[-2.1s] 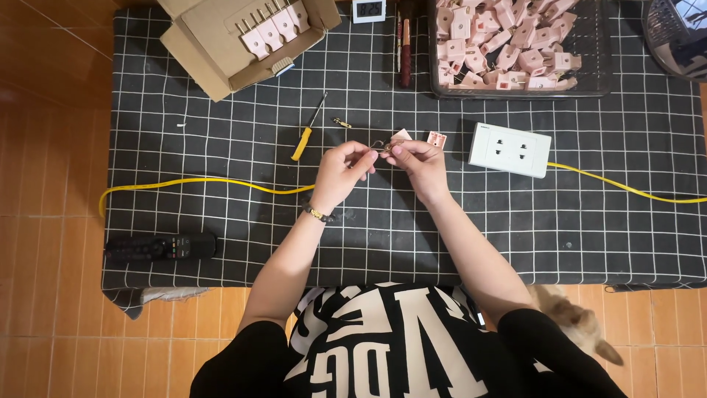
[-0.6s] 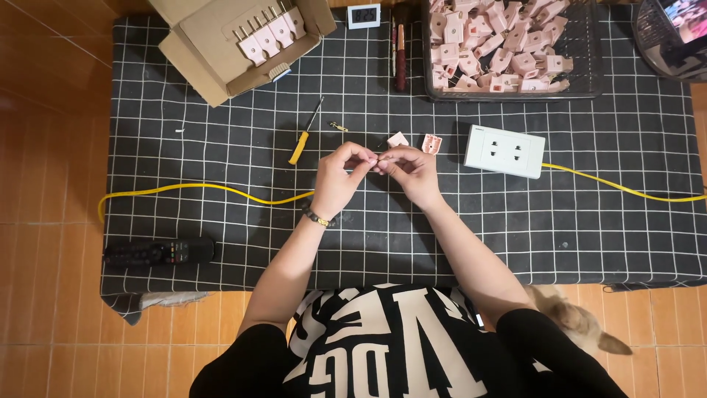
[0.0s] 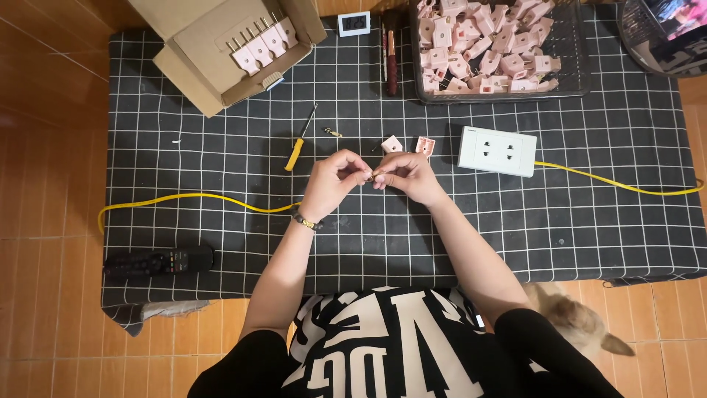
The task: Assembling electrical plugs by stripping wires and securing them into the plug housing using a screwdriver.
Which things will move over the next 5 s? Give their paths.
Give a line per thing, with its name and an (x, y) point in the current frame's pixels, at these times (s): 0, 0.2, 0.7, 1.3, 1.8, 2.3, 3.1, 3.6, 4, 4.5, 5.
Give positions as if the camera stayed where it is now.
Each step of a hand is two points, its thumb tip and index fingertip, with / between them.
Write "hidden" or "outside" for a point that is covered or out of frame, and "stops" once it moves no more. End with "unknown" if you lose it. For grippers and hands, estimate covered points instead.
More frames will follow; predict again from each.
brass plug pin: (377, 175) (375, 172) (375, 176) (372, 169) (372, 170) (369, 170) (369, 174) (371, 167) (375, 161) stops
left hand: (369, 173)/(364, 169) (367, 168)/(362, 166) (366, 173)/(364, 170) (364, 167)/(362, 163) (362, 170)/(363, 165) (360, 167)/(362, 163) (361, 169)/(364, 165) (362, 167)/(363, 157) (365, 169)/(361, 144) (362, 166)/(361, 142) (301, 161)/(297, 141)
right hand: (372, 180)/(372, 176) (374, 171)/(374, 167) (373, 176)/(371, 176) (371, 168)/(369, 167) (371, 171)/(370, 172) (370, 168)/(367, 167) (366, 179)/(368, 171) (369, 169)/(371, 163) (376, 159)/(379, 159) (378, 160)/(381, 161) (383, 156)/(385, 158)

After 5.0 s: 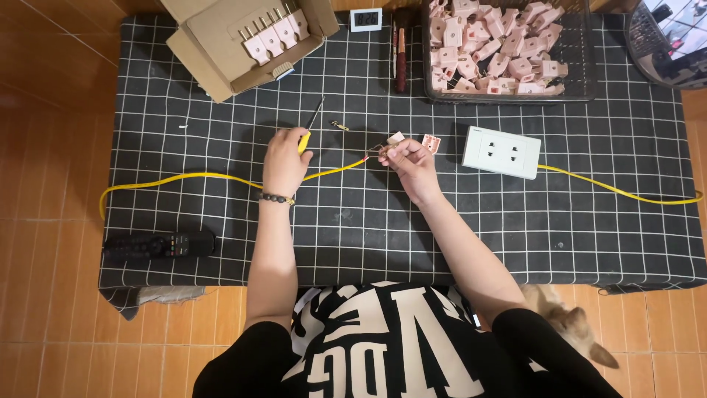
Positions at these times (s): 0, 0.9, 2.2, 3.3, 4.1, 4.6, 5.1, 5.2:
yellow-handled screwdriver: (307, 132) (332, 153) (334, 152) (339, 152) (294, 126) stops
brass plug pin: (386, 154) (386, 154) (386, 156) (389, 155) (387, 150) (365, 151) (382, 157) (386, 158)
brass plug pin: (339, 125) (339, 125) (339, 125) (339, 125) (339, 125) (360, 128) (382, 130) (389, 133)
left hand: (308, 152)/(305, 132) (332, 151)/(331, 149) (329, 146)/(334, 138) (335, 153)/(346, 147) (372, 156)/(372, 151) (344, 147)/(345, 150) (362, 155)/(363, 154) (364, 158)/(368, 156)
right hand: (390, 151)/(392, 153) (388, 151)/(390, 151) (386, 155)/(389, 154) (388, 152)/(391, 152) (388, 150)/(389, 150) (341, 128)/(339, 116) (378, 133)/(379, 124) (385, 137)/(387, 127)

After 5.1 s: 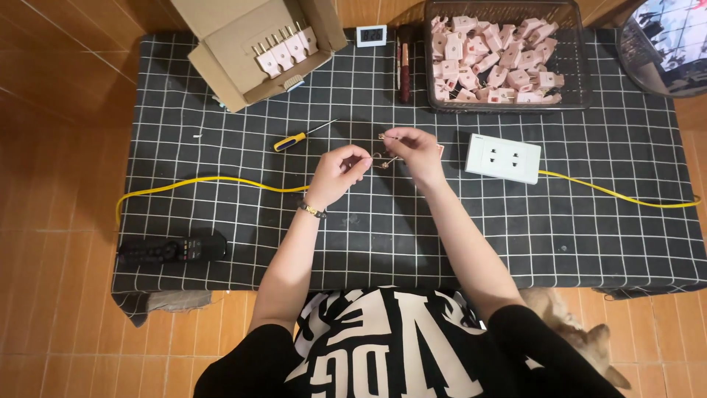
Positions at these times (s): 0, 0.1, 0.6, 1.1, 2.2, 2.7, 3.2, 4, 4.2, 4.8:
yellow-handled screwdriver: (304, 135) (304, 135) (304, 135) (304, 135) (304, 135) (304, 135) (305, 133) (346, 150) stops
brass plug pin: (389, 163) (393, 163) (394, 166) (393, 170) (393, 175) (399, 178) (397, 165) (401, 167) stops
brass plug pin: (389, 137) (395, 139) (392, 147) (389, 157) (388, 164) (387, 157) (394, 148) stops
left hand: (370, 160)/(371, 160) (372, 163)/(375, 161) (378, 159)/(379, 156) (376, 161)/(377, 162) (378, 163)/(378, 165) (380, 167)/(382, 169) (295, 144)/(295, 126) (343, 153)/(343, 145) (341, 155)/(343, 146) (337, 148)/(340, 152)
right hand: (384, 140)/(386, 131) (392, 143)/(393, 134) (392, 150)/(389, 143) (388, 158)/(386, 150) (387, 163)/(386, 155) (387, 154)/(386, 150) (397, 145)/(393, 141) stops

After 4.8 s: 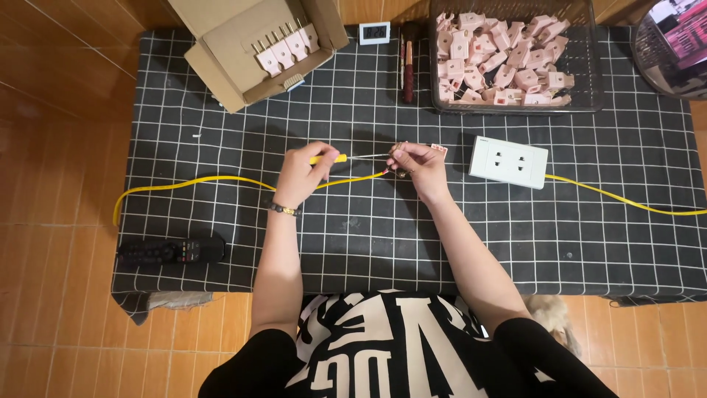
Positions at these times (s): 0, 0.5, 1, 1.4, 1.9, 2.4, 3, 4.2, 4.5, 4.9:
yellow-handled screwdriver: (344, 158) (343, 160) (346, 156) (346, 158) (350, 159) (319, 142) stops
yellow electrical cable: (263, 184) (264, 186) (264, 187) (264, 185) (267, 185) (267, 179) (266, 187) (269, 199) (253, 215) (250, 220)
brass plug pin: (402, 174) (401, 176) (401, 176) (403, 175) (407, 174) (404, 164) (398, 122) (396, 149) hidden hidden
brass plug pin: (395, 154) (394, 156) (395, 155) (397, 153) (398, 153) (402, 145) (376, 112) (379, 136) hidden hidden
pink plug housing half: hidden hidden hidden hidden hidden hidden (405, 152) (393, 151) (375, 172) (371, 180)
left hand: (335, 153)/(338, 156) (333, 153)/(337, 143) (339, 155)/(347, 143) (338, 154)/(352, 140) (348, 162)/(361, 150) (325, 144)/(319, 135) (367, 157)/(369, 147) (378, 161)/(382, 156) (371, 161)/(376, 148) (374, 164)/(378, 154)
right hand: (394, 150)/(393, 149) (391, 152)/(390, 151) (390, 154)/(390, 152) (393, 152)/(393, 151) (394, 151)/(393, 150) (403, 141)/(403, 136) (398, 160)/(414, 137) (393, 151)/(389, 140) (374, 171)/(366, 162) (369, 180)/(360, 170)

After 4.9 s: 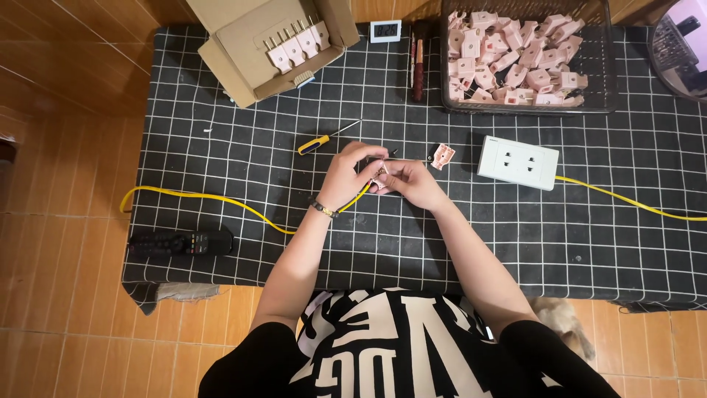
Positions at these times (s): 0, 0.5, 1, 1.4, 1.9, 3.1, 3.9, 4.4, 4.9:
yellow electrical cable: (258, 214) (258, 213) (260, 213) (259, 212) (270, 184) (269, 197) (267, 207) stops
brass plug pin: hidden hidden hidden hidden (393, 134) (381, 154) (380, 160) (381, 161) hidden
pink plug housing half: (379, 177) (378, 173) (379, 172) (379, 171) (397, 159) (393, 161) (381, 172) stops
left hand: (382, 162)/(387, 151) (376, 159)/(382, 155) (378, 158)/(382, 155) (378, 158)/(382, 156) (380, 163)/(374, 160) (374, 162)/(376, 146) (372, 165)/(373, 158) (373, 161)/(373, 157) (376, 159)/(381, 135)
right hand: (377, 178)/(368, 167) (377, 181)/(370, 165) (376, 179)/(370, 162) (378, 170)/(371, 164) (399, 148)/(392, 148) (395, 152)/(385, 152) (379, 166)/(372, 160) stops

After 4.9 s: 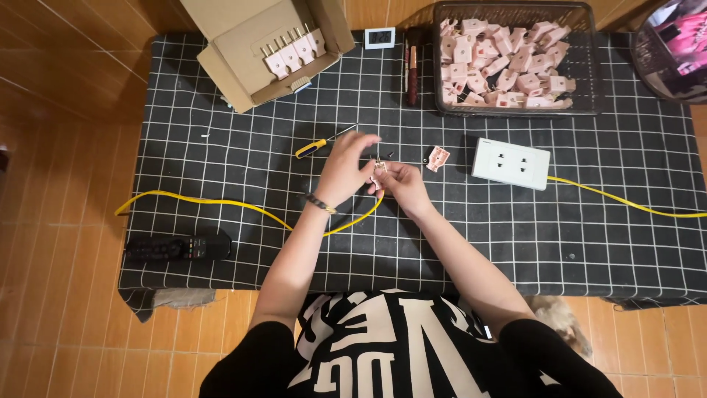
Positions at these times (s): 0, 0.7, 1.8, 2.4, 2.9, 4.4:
yellow electrical cable: (267, 213) (269, 213) (270, 212) (271, 212) (269, 217) (281, 216)
pink plug housing half: (379, 174) hidden hidden hidden hidden (411, 164)
pink plug housing half: (437, 158) (445, 151) (379, 167) (379, 162) (372, 166) hidden
left hand: (373, 161)/(379, 137) (444, 165)/(459, 140) (377, 180)/(382, 165) (374, 180)/(380, 166) (374, 167)/(378, 156) (388, 157)/(389, 142)
right hand: (374, 169)/(369, 166) (379, 171)/(377, 166) (379, 170)/(374, 158) (375, 171)/(373, 151) (368, 173)/(361, 162) (409, 173)/(403, 169)

